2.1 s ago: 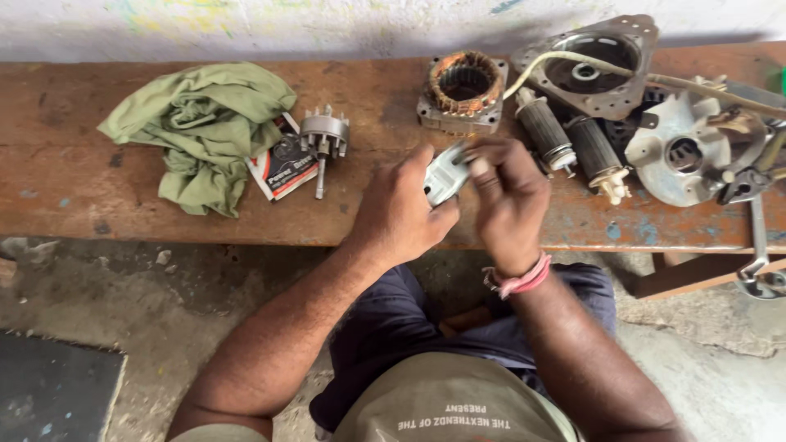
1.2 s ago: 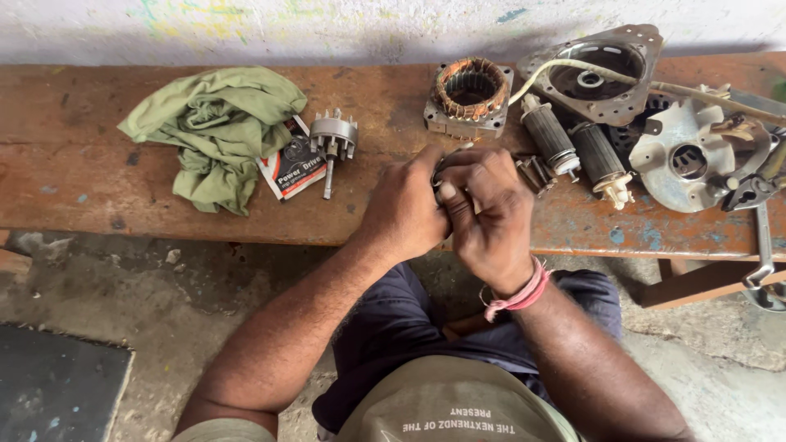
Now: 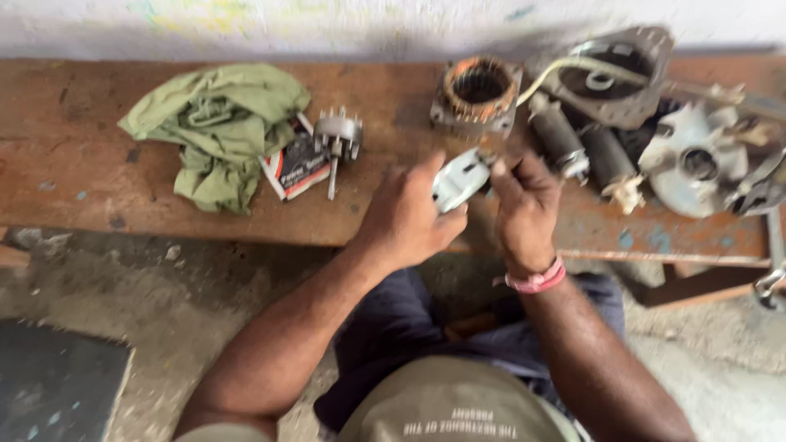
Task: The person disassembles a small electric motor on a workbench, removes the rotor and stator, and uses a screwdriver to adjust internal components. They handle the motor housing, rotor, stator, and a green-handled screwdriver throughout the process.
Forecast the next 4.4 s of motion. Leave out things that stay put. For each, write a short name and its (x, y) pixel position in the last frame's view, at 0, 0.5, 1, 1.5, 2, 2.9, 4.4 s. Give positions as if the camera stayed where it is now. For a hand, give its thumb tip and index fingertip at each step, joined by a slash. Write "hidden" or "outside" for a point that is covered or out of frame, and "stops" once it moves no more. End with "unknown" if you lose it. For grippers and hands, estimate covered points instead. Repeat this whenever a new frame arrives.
silver motor end cover: (459, 180) (455, 177) (453, 181) (447, 183) (430, 182) (441, 184) (481, 72)
green sandpaper strip: (489, 160) (487, 160) (484, 164) (494, 180) (501, 167) (502, 186) (502, 186)
left hand: (461, 209)/(445, 178) (459, 204)/(444, 173) (457, 205)/(445, 169) (447, 208)/(428, 180) (424, 208)/(409, 198) (441, 208)/(419, 197) (478, 125)/(470, 18)
right hand: (492, 160)/(487, 163) (491, 161)/(486, 164) (481, 170)/(481, 169) (511, 177)/(504, 179) (508, 169)/(511, 159) (474, 204)/(463, 177) (524, 50)/(522, 31)

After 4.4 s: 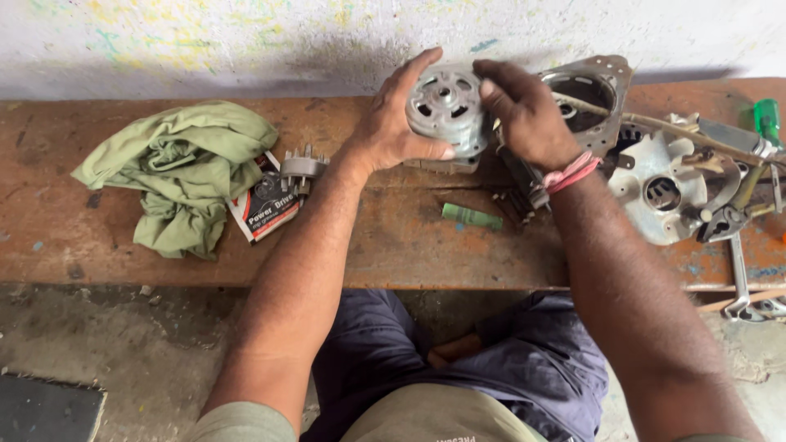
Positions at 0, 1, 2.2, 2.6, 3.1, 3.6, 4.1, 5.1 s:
silver motor end cover: (446, 106) (448, 118) (446, 117) (445, 113) (446, 116) (446, 118) (445, 121) (447, 129)
copper-wound stator with cable: (445, 145) (445, 145) (445, 145) (445, 145) (445, 145) (445, 145) (444, 128) (443, 94)
left hand: (447, 156)/(433, 54) (450, 177)/(443, 79) (415, 103)/(415, 86) (415, 102)/(414, 84) (417, 106)/(409, 89) (419, 107)/(410, 97) (422, 102)/(420, 115) (426, 147)/(407, 106)
right hand: (486, 85)/(484, 65) (482, 106)/(476, 79) (435, 163)/(456, 91) (435, 160)/(460, 95) (435, 165)/(458, 96) (444, 168)/(461, 99) (495, 93)/(509, 90) (456, 155)/(488, 88)

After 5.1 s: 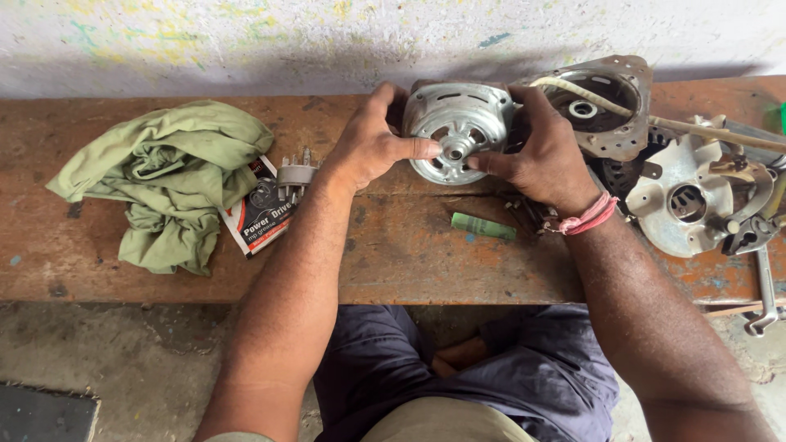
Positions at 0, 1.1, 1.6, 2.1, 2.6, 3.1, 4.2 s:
pliers with olive handles: (760, 223) (760, 223) (776, 221) (649, 232) (453, 248) (519, 199) (520, 174)
left hand: (435, 153)/(412, 106) (452, 149)/(454, 98) (452, 146)/(444, 92) (453, 143)/(445, 94) (452, 145)/(448, 95) (453, 142)/(449, 95) (459, 132)/(451, 89)
right hand: (468, 163)/(502, 90) outside (785, 219)/(768, 200) unknown

